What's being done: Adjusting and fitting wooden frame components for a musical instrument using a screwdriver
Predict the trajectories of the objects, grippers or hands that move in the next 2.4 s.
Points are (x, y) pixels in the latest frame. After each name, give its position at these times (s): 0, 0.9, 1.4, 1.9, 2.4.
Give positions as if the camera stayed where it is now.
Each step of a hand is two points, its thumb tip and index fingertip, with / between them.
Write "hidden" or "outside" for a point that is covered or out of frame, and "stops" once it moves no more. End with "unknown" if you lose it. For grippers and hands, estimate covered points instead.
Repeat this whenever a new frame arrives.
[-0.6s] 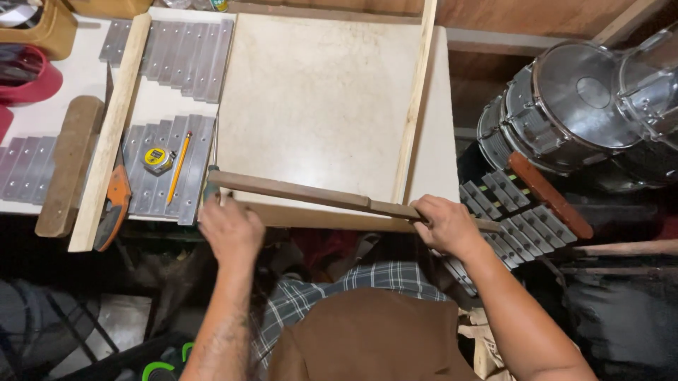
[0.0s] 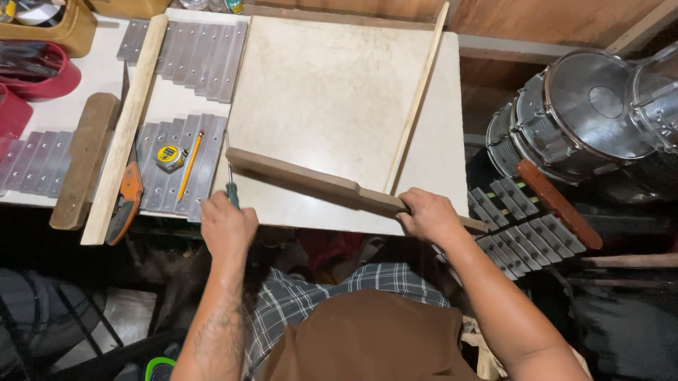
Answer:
green-handled screwdriver: (231, 182) (297, 241) (333, 238) stops
T-shaped wooden frame (dark bar with pale strip): (355, 194) (340, 171) stops
left hand: (237, 213)/(223, 198) (291, 280)/(288, 252) (324, 277)/(321, 249) stops
right hand: (401, 217)/(399, 200) (380, 192)/(384, 182) (380, 194)/(376, 173) stops

